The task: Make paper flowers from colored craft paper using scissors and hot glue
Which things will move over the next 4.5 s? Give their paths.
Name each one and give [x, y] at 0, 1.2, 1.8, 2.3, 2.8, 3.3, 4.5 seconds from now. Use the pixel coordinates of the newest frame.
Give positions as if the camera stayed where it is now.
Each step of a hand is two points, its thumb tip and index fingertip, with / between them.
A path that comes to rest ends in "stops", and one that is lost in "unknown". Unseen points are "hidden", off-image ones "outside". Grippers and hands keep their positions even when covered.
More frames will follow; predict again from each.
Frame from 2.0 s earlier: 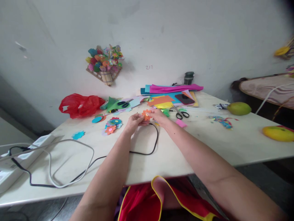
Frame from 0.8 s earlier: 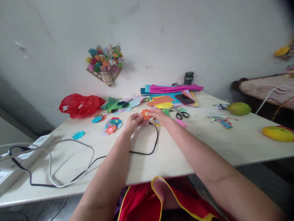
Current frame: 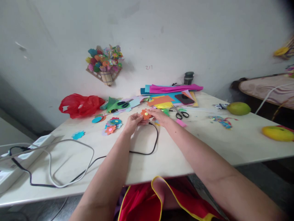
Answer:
right hand: [146, 110]/[147, 114] [143, 111]/[145, 117] [143, 115]/[146, 117] [143, 116]/[148, 119] [143, 117]/[151, 118] [144, 113]/[148, 118] [144, 114]/[147, 116]

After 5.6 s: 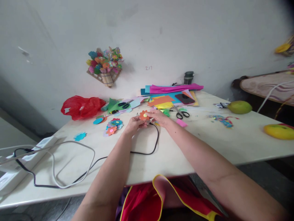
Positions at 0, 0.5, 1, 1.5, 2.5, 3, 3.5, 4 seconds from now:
left hand: [147, 120]/[146, 120] [144, 116]/[144, 118] [141, 113]/[143, 118] [143, 114]/[140, 119] stops

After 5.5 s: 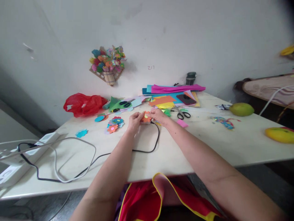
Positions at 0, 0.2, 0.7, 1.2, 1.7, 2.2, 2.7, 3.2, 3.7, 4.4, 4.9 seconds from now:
left hand: [145, 112]/[142, 117] [145, 112]/[142, 118] [144, 113]/[143, 118] [144, 113]/[142, 119] [144, 113]/[142, 119] [144, 114]/[143, 119] [147, 117]/[145, 119] stops

